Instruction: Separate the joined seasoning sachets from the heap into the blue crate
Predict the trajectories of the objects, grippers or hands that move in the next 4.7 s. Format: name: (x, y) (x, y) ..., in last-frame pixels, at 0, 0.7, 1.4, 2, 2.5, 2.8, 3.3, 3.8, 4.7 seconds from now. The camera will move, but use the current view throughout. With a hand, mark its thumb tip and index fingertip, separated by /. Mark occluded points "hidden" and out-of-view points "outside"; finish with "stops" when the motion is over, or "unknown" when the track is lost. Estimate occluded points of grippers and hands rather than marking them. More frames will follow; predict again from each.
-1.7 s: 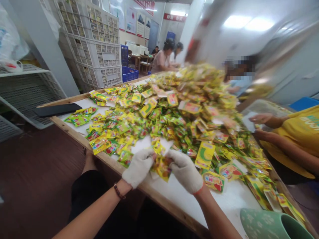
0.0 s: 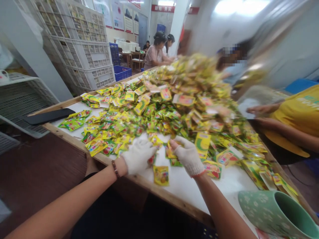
yellow-green watermelon packet: (151, 159) (152, 158) (154, 156) (157, 156) (152, 159) (148, 164) (147, 166) (147, 169) (223, 200)
small yellow sachet: (161, 175) (161, 175) (161, 175) (161, 175) (161, 175) (161, 175) (161, 175) (161, 175) (160, 159)
small green-yellow sachets: (171, 151) (165, 158) (167, 155) hidden hidden hidden hidden hidden hidden
small green sachets: hidden hidden hidden hidden hidden hidden (169, 148) (169, 148) (173, 155)
left hand: (149, 160)/(155, 152) (153, 163)/(152, 149) (152, 160)/(156, 149) (154, 159)/(158, 148) (149, 155)/(148, 144) (148, 156)/(147, 151) (149, 150)/(148, 153) (147, 157)/(148, 162) (160, 163)/(159, 160)
right hand: (170, 141)/(172, 147) (164, 150)/(169, 160) (165, 154)/(164, 152) (165, 159)/(159, 158) (163, 153)/(161, 152) (155, 157)/(153, 157) (155, 154)/(154, 158) (154, 164)/(150, 163) (173, 160)/(173, 155)

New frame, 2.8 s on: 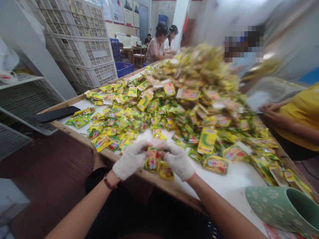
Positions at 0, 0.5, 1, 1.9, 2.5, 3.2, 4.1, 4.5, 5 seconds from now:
yellow-green watermelon packet: (153, 159) (152, 161) (152, 164) (231, 196) stops
yellow-green watermelon packet: (145, 101) (145, 101) (145, 101) (145, 101) (145, 101) (145, 101) (147, 95) (155, 146) (154, 154)
small yellow sachet: (166, 171) (166, 171) (166, 171) (164, 155) (162, 157) hidden hidden hidden hidden
small green sachets: hidden (174, 143) (174, 143) (178, 150) (168, 159) (158, 160) (166, 154) (175, 143) (171, 152)
left hand: (152, 151)/(152, 146) (153, 146)/(152, 149) (152, 153)/(153, 157) (164, 158)/(164, 155) (165, 154)/(164, 157) (161, 153)/(158, 151) (150, 104)/(148, 98) (156, 145)/(155, 135) (150, 158)/(156, 145)
right hand: (160, 152)/(158, 152) (160, 149)/(158, 154) (159, 160)/(155, 158) (178, 155)/(177, 150) (170, 157)/(170, 158) (160, 161)/(162, 156) (167, 159)/(163, 159) (169, 147)/(165, 139) (169, 150)/(166, 146)

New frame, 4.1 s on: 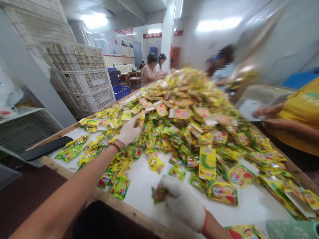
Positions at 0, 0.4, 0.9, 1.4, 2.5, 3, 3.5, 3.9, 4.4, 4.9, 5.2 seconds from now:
yellow-green watermelon packet: (140, 119) (151, 177) (151, 187) (158, 183) (158, 194) (157, 196) (159, 198) (161, 202) (161, 199) (215, 227) (215, 227)
small green sachets: (159, 195) (167, 181) (165, 191) (168, 186) hidden hidden hidden hidden hidden hidden hidden
left hand: (143, 128)/(141, 122) (151, 177)/(151, 162) (147, 193)/(153, 174) (152, 191)/(158, 174) (158, 190)/(152, 175) (155, 183)/(152, 168) (155, 179)/(155, 181) (155, 188)/(158, 188) (157, 189)/(161, 187) (153, 164)/(154, 163) (159, 166)/(156, 161)
right hand: (166, 194)/(160, 195) (165, 179)/(162, 168) (166, 182)/(163, 176) (170, 180)/(169, 177) (167, 183)/(169, 178) (164, 183)/(163, 182) (163, 181)/(162, 186) (167, 189)/(164, 196) (166, 195)/(162, 194) (185, 172)/(188, 179) (177, 178)/(180, 174)

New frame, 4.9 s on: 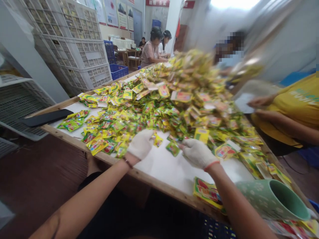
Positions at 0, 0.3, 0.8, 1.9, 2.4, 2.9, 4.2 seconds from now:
yellow-green watermelon packet: hidden hidden hidden (160, 134) (153, 153) (158, 156) (154, 159)
small yellow sachet: (157, 140) (157, 139) (159, 148) hidden hidden hidden hidden
small green sachets: (173, 147) (172, 149) (167, 146) (181, 133) (183, 142) (174, 154) hidden
left hand: (153, 138)/(154, 138) (157, 141)/(154, 137) (164, 149)/(160, 144) (164, 133)/(163, 129) (155, 158)/(150, 143) (152, 161)/(157, 149) (156, 154)/(152, 143)
right hand: (181, 146)/(182, 151) (172, 151)/(175, 148) (167, 148)/(172, 149) (183, 146)/(181, 146) (183, 141)/(181, 138) (171, 151)/(170, 153) (166, 151)/(166, 147)

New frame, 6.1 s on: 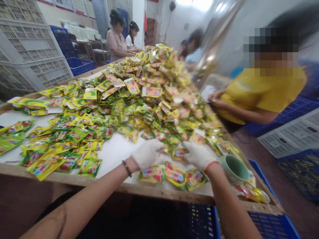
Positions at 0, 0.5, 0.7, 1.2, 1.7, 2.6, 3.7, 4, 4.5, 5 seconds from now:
yellow-green watermelon packet: hidden hidden hidden hidden hidden hidden (136, 149) (138, 151) (139, 148) (126, 160)
small green-yellow sachets: hidden (156, 155) (137, 153) (136, 147) (136, 152) (133, 147) (151, 142) (147, 144) hidden hidden
left hand: (162, 153)/(165, 155) (143, 149)/(141, 153) (134, 133)/(135, 135) (127, 140)/(126, 140) (130, 143)/(129, 147) (133, 148)/(129, 149) (136, 154)/(135, 148) (136, 156)/(137, 145) (138, 153)/(137, 142) (125, 155)/(117, 145)
right hand: (186, 155)/(182, 149) (160, 149)/(156, 147) (146, 148)/(145, 146) (141, 147)/(141, 147) (141, 147)/(142, 149) (139, 144)/(143, 146) (149, 140)/(150, 138) (146, 144)/(143, 143) (146, 146)/(142, 147) (138, 150)/(135, 145)

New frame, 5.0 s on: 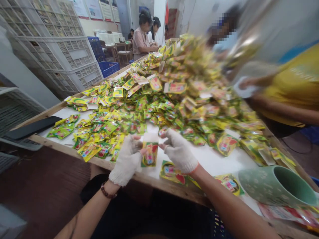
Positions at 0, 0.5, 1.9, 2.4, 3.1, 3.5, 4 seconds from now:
yellow-green watermelon packet: (149, 154) (148, 160) (151, 166) (155, 166) stops
small green sachets: hidden hidden hidden hidden (165, 143) (161, 143) (159, 141)
small green-yellow sachets: hidden hidden hidden hidden (130, 140) (139, 144) (151, 141)
left hand: (149, 149)/(142, 139) (145, 150)/(144, 151) (148, 153)/(151, 148) (155, 139)/(157, 140) (130, 135)/(128, 133) (132, 133)/(134, 134) (158, 142)/(155, 140)
right hand: (160, 145)/(158, 140) (155, 150)/(152, 149) (158, 153)/(158, 158) (160, 133)/(160, 132) (164, 140)/(166, 143) (161, 141)/(163, 145) (159, 142)/(159, 140)

